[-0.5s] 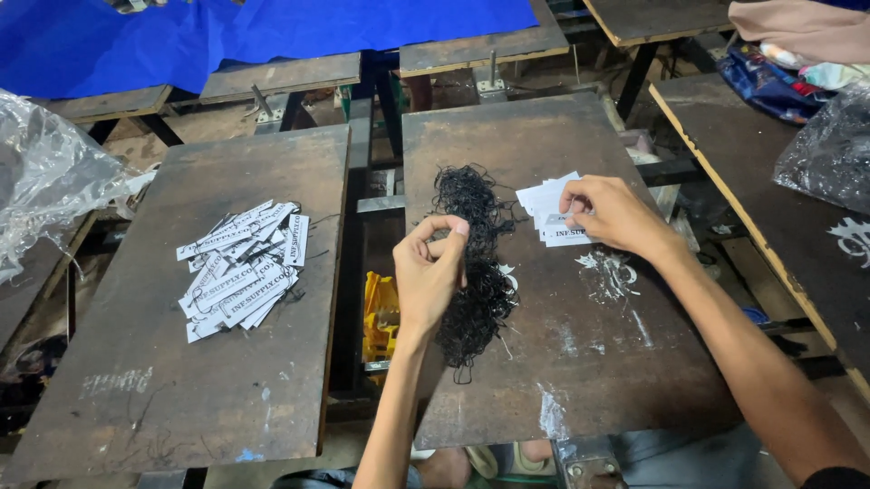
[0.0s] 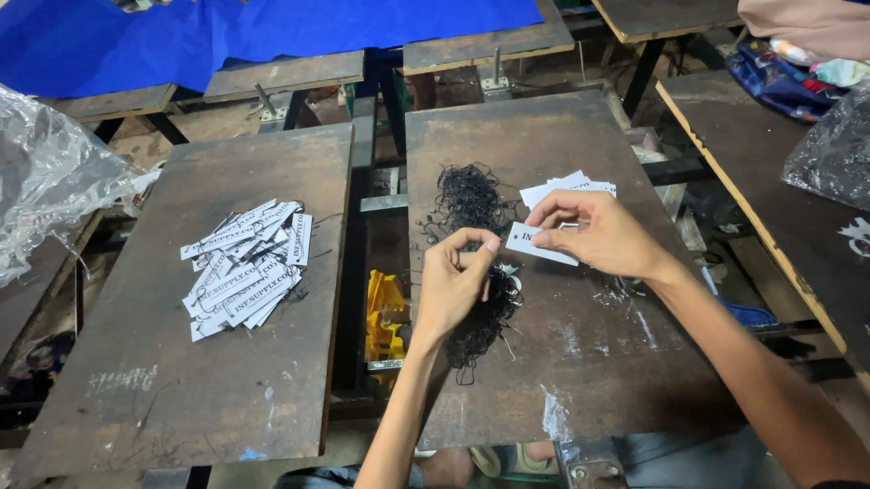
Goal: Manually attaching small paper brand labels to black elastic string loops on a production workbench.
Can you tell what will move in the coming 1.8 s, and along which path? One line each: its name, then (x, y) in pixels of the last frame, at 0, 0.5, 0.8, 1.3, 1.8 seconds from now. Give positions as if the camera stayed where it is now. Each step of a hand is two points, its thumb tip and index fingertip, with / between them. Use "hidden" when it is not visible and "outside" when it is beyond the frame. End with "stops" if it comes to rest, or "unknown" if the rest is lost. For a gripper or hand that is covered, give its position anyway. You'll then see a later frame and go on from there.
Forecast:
black elastic string loop: hidden hidden (511, 243) (507, 249) (523, 217)
right hand: (529, 240)/(527, 225) (520, 244)/(517, 233) (526, 244)/(516, 230) (518, 247)/(509, 248) (580, 180)/(581, 179)

